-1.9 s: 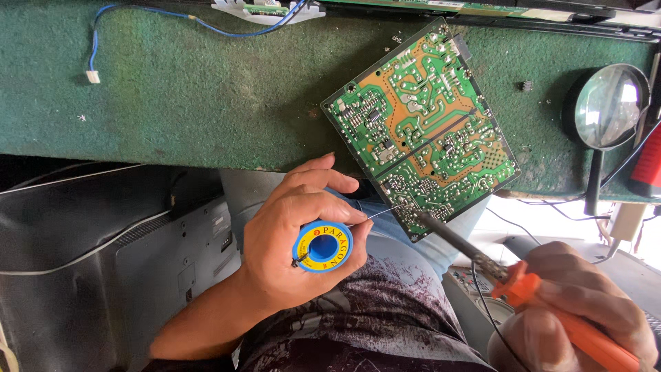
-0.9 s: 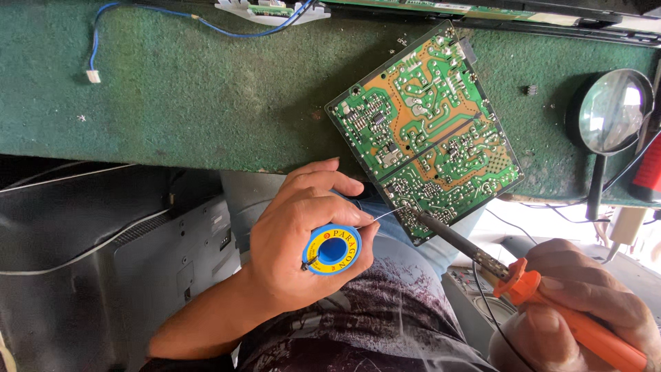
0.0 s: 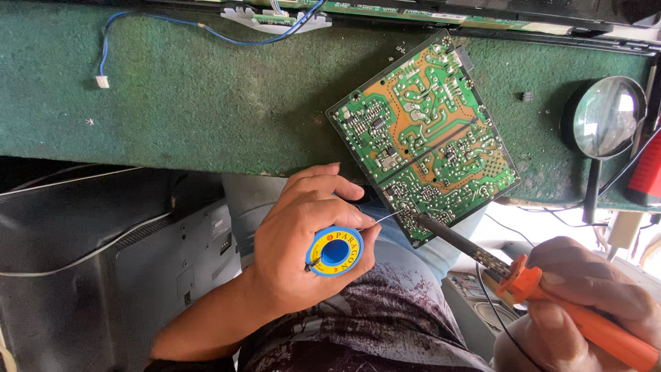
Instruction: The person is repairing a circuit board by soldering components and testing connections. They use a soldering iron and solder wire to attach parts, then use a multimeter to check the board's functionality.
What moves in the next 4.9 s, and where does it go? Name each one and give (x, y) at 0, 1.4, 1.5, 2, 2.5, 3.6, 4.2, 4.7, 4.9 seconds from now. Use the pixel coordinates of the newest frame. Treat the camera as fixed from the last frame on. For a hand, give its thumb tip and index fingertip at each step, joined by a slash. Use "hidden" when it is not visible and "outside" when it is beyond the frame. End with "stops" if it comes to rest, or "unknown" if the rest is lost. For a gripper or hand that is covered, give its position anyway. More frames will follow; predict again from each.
orange-handled soldering iron: (535, 289) (541, 271) (541, 271) (559, 300) (526, 299) (524, 298) (528, 297) (522, 295) (523, 296)
right hand: (548, 305)/(551, 286) (550, 282)/(561, 263) (551, 282)/(562, 263) (585, 326)/(574, 300) (544, 320)/(548, 302) (539, 316)/(544, 297) (545, 316)/(551, 301) (540, 312)/(541, 293) (539, 310)/(539, 293)

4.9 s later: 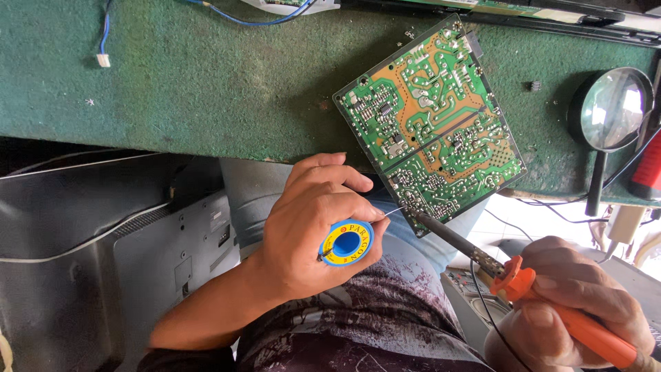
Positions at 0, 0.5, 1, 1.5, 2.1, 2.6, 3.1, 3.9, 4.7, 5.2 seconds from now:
blue and yellow solder wire spool: (346, 243) (342, 241) (347, 242) (342, 241) (348, 242) (345, 243) (342, 240) (347, 241) (328, 219) (260, 198)
orange-handled soldering iron: (526, 288) (531, 288) (526, 286) (524, 287) (524, 286) (524, 287) (530, 287) (521, 285) (542, 348) (593, 320)
left hand: (389, 222)/(372, 209) (386, 220)/(367, 210) (389, 220)/(371, 210) (386, 218)/(367, 208) (391, 220)/(373, 210) (389, 220)/(370, 210) (385, 218)/(366, 208) (388, 218)/(370, 209) (373, 200)/(354, 194) (311, 159)/(271, 153)
right hand: (542, 303)/(541, 286) (546, 307)/(549, 289) (540, 304)/(544, 282) (541, 304)/(544, 285) (539, 302)/(542, 283) (539, 302)/(542, 284) (543, 307)/(548, 288) (537, 302)/(537, 282) (526, 333)/(541, 337) (617, 327)/(604, 343)

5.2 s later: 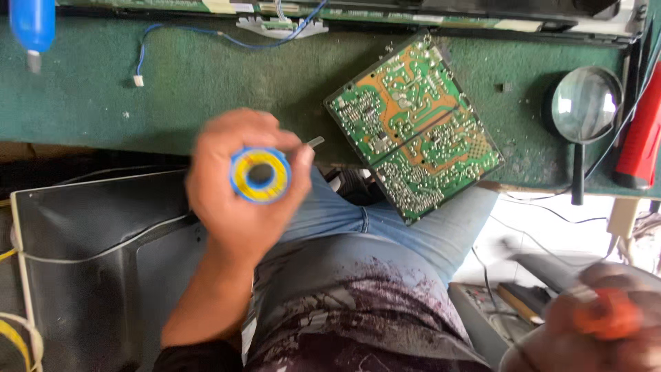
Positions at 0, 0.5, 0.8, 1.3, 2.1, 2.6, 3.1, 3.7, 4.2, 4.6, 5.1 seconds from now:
blue and yellow solder wire spool: (260, 175) (226, 115) (218, 120) (211, 122) (222, 112) stops
orange-handled soldering iron: (599, 310) outside outside outside hidden hidden hidden hidden hidden hidden hidden
green and orange circuit board: (413, 126) (413, 126) (413, 126) (413, 126) (413, 126) (413, 126) (413, 126) (413, 126) (413, 126) (413, 126) (390, 126)
red multimeter probe: hidden hidden hidden hidden hidden hidden hidden (341, 242) (493, 319) (546, 236) (525, 202)
left hand: (306, 148)/(270, 140) (274, 95)/(225, 79) (264, 97)/(218, 85) (244, 110)/(206, 97) (376, 211)/(359, 109) (381, 186)/(351, 139) (448, 353)/(471, 250) (403, 316)/(407, 301) (415, 302)/(449, 309) (384, 187)/(356, 138) (377, 189)/(333, 157)
right hand: (622, 313)/(614, 334) outside outside outside (535, 224)/(531, 222) (584, 234)/(576, 243) (530, 286)/(517, 279) (620, 291)/(630, 296) (472, 298)/(464, 282) (546, 235)/(531, 223) (519, 203)/(506, 183)

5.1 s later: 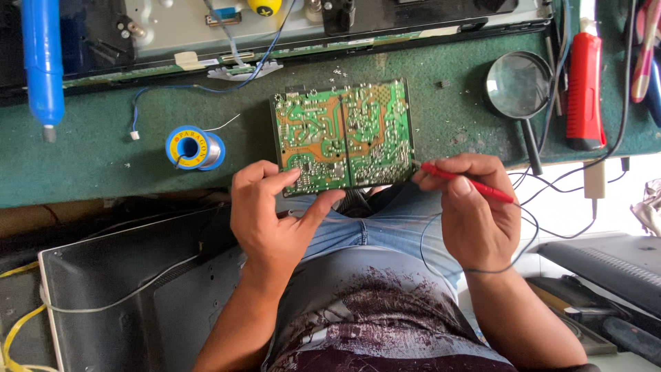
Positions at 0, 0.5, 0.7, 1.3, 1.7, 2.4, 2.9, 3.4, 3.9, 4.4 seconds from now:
red multimeter probe: (465, 182) (425, 206) (418, 207) (413, 211) (413, 209) (416, 209) (420, 212) (421, 208) stops
left hand: (337, 193)/(292, 172) (352, 181)/(275, 127) stops
right hand: (459, 183)/(447, 168) (404, 193)/(409, 189) (398, 188)/(399, 191) (400, 183)/(397, 189) (397, 187)/(397, 189) (400, 184)/(399, 189) (404, 186)/(402, 190) stops

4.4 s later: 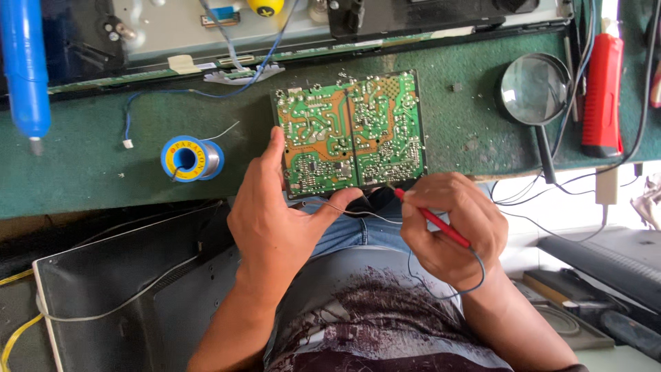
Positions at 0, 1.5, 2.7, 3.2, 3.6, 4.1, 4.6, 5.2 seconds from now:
red multimeter probe: (431, 217) (452, 187) (446, 190) (428, 212) (432, 210) (424, 211) (431, 211) (439, 203)
right hand: (413, 192)/(410, 201) (424, 179)/(426, 180) (418, 182)/(420, 183) (411, 187)/(410, 193) (413, 185)/(413, 194) (407, 182)/(408, 193) (413, 188)/(412, 195) (420, 183)/(417, 190)

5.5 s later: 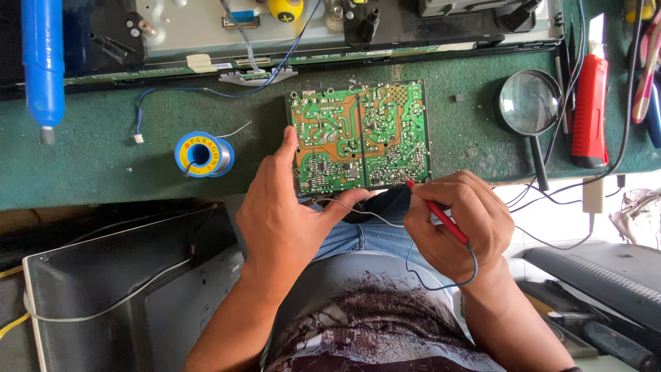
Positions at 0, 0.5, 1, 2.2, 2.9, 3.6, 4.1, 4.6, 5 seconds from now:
green and orange circuit board: (360, 138) (359, 137) (359, 139) (357, 140) (384, 140) (363, 143) stops
red multimeter probe: (436, 211) (435, 214) (441, 203) (452, 181) (479, 240) (420, 238) hidden hidden hidden
pink and white toothbrush: (647, 74) (647, 74) (647, 74) (647, 74) (647, 74) (499, 169) (454, 198) (455, 185) (512, 151)
left hand: (367, 194)/(289, 131) (367, 194)/(289, 131) (366, 193)/(289, 132) (366, 196)/(286, 133) (359, 195)/(287, 127) (360, 249)/(344, 219) (344, 192)/(298, 150) (340, 191)/(297, 150) (338, 192)/(296, 148)
right hand: (423, 184)/(423, 193) (419, 186)/(418, 197) (418, 191)/(415, 193) (427, 174)/(425, 176) (492, 247)/(461, 243) (627, 12)/(619, 13) (454, 198)/(447, 191) (462, 188)/(455, 184) (496, 167)/(496, 167)

